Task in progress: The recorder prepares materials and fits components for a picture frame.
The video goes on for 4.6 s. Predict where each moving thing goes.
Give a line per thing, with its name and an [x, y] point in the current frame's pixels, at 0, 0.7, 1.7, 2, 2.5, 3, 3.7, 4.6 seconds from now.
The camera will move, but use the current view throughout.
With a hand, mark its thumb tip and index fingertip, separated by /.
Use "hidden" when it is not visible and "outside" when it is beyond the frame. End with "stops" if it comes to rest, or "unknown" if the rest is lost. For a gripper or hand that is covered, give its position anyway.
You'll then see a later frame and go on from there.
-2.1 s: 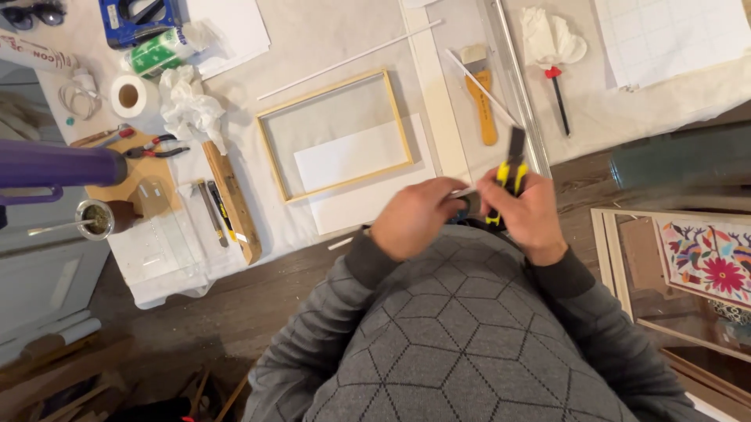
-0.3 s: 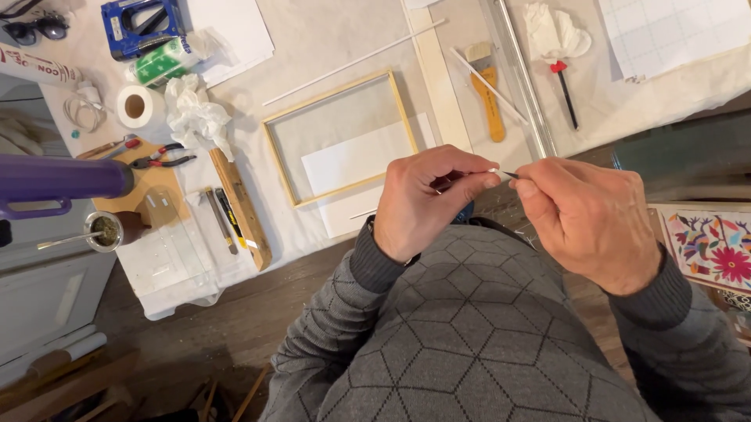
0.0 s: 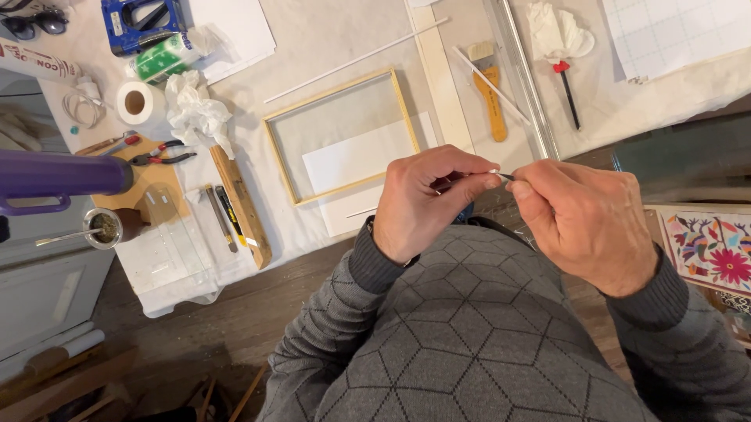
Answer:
thin white strip: [434, 192] [435, 188] [491, 167] [490, 168] [493, 165] [489, 165] [490, 164] [452, 171]
left hand: [490, 181]/[490, 169] [491, 177]/[491, 168] [485, 174]/[492, 158] [486, 176]/[492, 162] [483, 170]/[492, 161] stops
right hand: [517, 182]/[526, 188] [515, 178]/[526, 185] [516, 178]/[529, 187] [513, 176]/[529, 187] [515, 177]/[531, 187] [508, 172]/[534, 189] [504, 176]/[527, 188] [507, 170]/[530, 183]

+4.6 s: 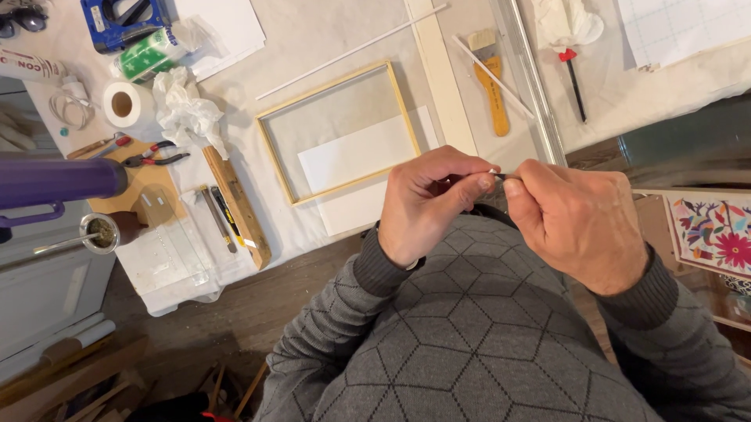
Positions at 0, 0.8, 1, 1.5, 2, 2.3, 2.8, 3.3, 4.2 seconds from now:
yellow and black utility knife: [505, 177] [546, 229] [541, 226] [579, 215] [732, 322] outside [600, 257] [614, 207] [500, 188]
thin white strip: [452, 182] [485, 171] [482, 173] [402, 141] [246, 154] [293, 133] [485, 139] [458, 182] [435, 194]
left hand: [486, 180]/[492, 171] [490, 185]/[497, 158] [492, 183]/[498, 157] [340, 107]/[344, 105] [144, 129]/[156, 132] [213, 86]/[220, 89] [447, 144]/[455, 133] [506, 177]/[508, 165] [485, 193]/[486, 178]
right hand: [509, 182]/[533, 195] [513, 187]/[500, 187] [511, 179]/[497, 185] [568, 157]/[561, 163] outside outside [648, 196]/[614, 202] [618, 153]/[597, 155] [508, 189]/[511, 175]

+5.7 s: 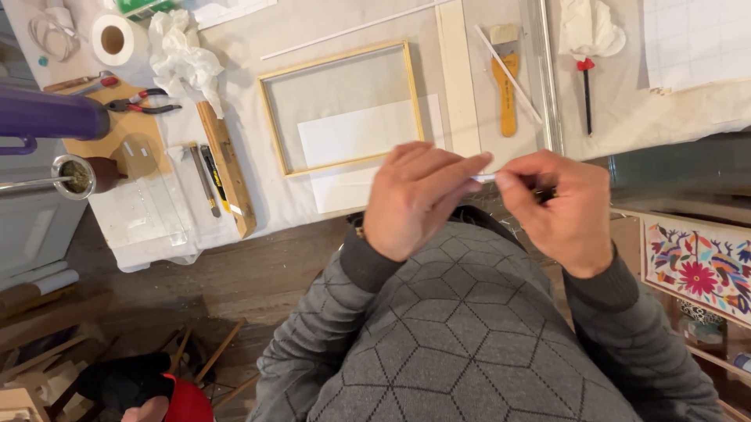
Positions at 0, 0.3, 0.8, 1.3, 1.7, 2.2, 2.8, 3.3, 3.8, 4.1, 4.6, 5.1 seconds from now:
yellow and black utility knife: [543, 193] [533, 193] [513, 191] [508, 193] hidden hidden hidden hidden [573, 224] [527, 212] [529, 178] [521, 178]
thin white strip: [479, 178] [440, 184] [402, 138] [397, 131] [397, 134] [400, 131] [404, 131] [406, 130] [432, 172] [461, 145] [467, 144] [458, 149]
left hand: [476, 183]/[479, 160] [485, 183]/[495, 161] [498, 195]/[507, 179] [495, 197]/[502, 180] [495, 196]/[504, 182] [497, 197]/[507, 183] [505, 204]/[513, 191] [506, 210]/[511, 195] [491, 180]/[495, 168] [461, 150]/[465, 147] stops
right hand: [507, 172]/[510, 172] [515, 187]/[518, 168] [518, 192]/[527, 183] [509, 193]/[527, 189] [514, 195]/[528, 189] [516, 197]/[531, 192] [519, 201]/[536, 198] [519, 209]/[537, 202] [574, 181]/[554, 193] [538, 202]/[515, 191] [526, 193]/[538, 150] [528, 195]/[529, 148]

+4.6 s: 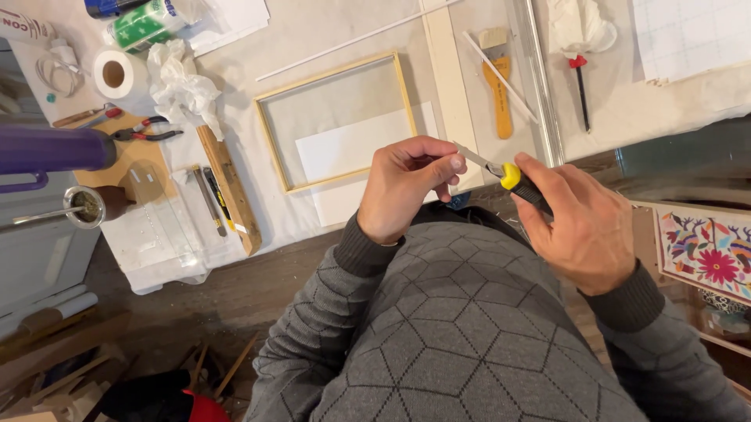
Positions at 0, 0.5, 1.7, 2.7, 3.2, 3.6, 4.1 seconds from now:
yellow and black utility knife: [519, 184] [511, 184] [513, 183] [517, 187] [522, 195] stops
thin white strip: [455, 154] [448, 159] [456, 156] [465, 159] [474, 164] [474, 161] [457, 163]
left hand: [455, 158]/[459, 154] [452, 160]/[460, 156] [457, 159]/[465, 157] [466, 162]/[473, 161] [473, 167]/[472, 165] stops
right hand: [518, 198]/[525, 156] [520, 200]/[516, 155] [516, 201]/[512, 156] [522, 202]/[518, 159] [518, 206]/[524, 167] [515, 204]/[528, 169] [512, 208]/[527, 177]

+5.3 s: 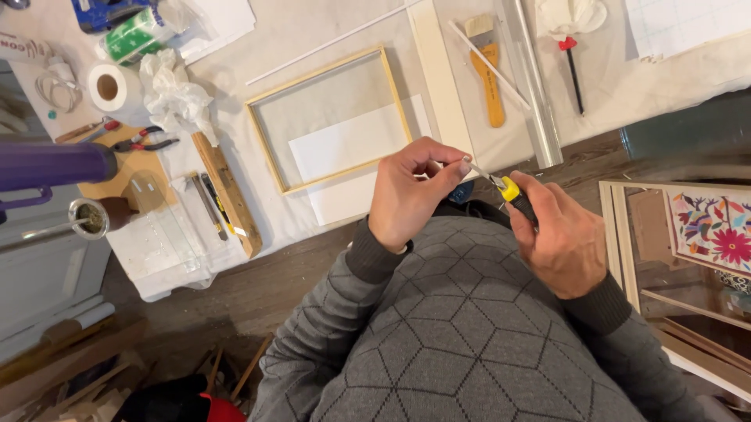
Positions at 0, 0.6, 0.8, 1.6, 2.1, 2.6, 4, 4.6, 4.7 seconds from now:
yellow and black utility knife: [516, 197] [536, 194] [506, 195] [595, 147] [556, 155] [512, 167] [507, 198] stops
thin white strip: [446, 164] [442, 160] [430, 154] [422, 137] [383, 168] [435, 172] [401, 147] [401, 137] [401, 137]
left hand: [464, 165]/[466, 161] [461, 161]/[462, 154] [410, 112]/[416, 102] [309, 130]/[300, 125] [482, 166]/[491, 144] [489, 178]/[496, 159] [489, 194]/[499, 178] stops
right hand: [510, 204]/[521, 172] [512, 201]/[526, 185] [482, 208]/[477, 194] [546, 154]/[554, 147] [516, 158]/[528, 139] [543, 169]/[536, 150] [515, 195]/[523, 187] stops

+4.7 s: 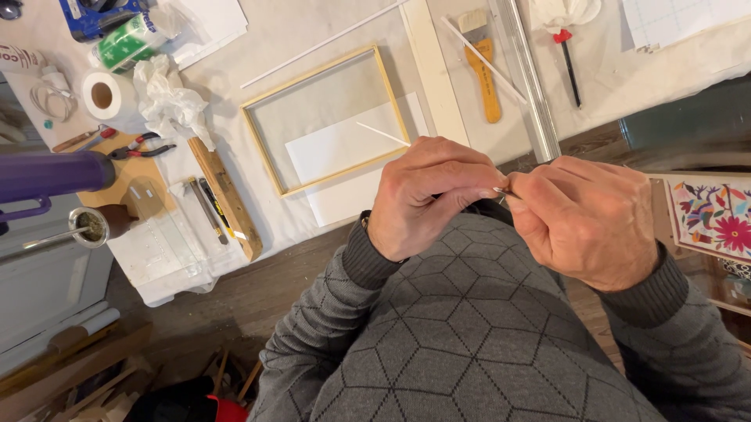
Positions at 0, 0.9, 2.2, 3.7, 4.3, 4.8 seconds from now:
yellow and black utility knife: [506, 195] [506, 193] [523, 164] [522, 162] [525, 139] [484, 130]
thin white strip: [394, 138] [390, 151] [467, 144] [471, 143] [458, 132] [384, 155]
left hand: [488, 193]/[495, 177] [487, 192]/[494, 176] [467, 147]/[473, 149] [470, 146]/[469, 148] [450, 138]/[454, 128] [320, 119]/[320, 116]
right hand: [512, 196]/[524, 186] [517, 194]/[525, 192] [529, 183]/[524, 130] [525, 183]/[518, 131] [522, 155]/[529, 116] [484, 151]/[488, 121]

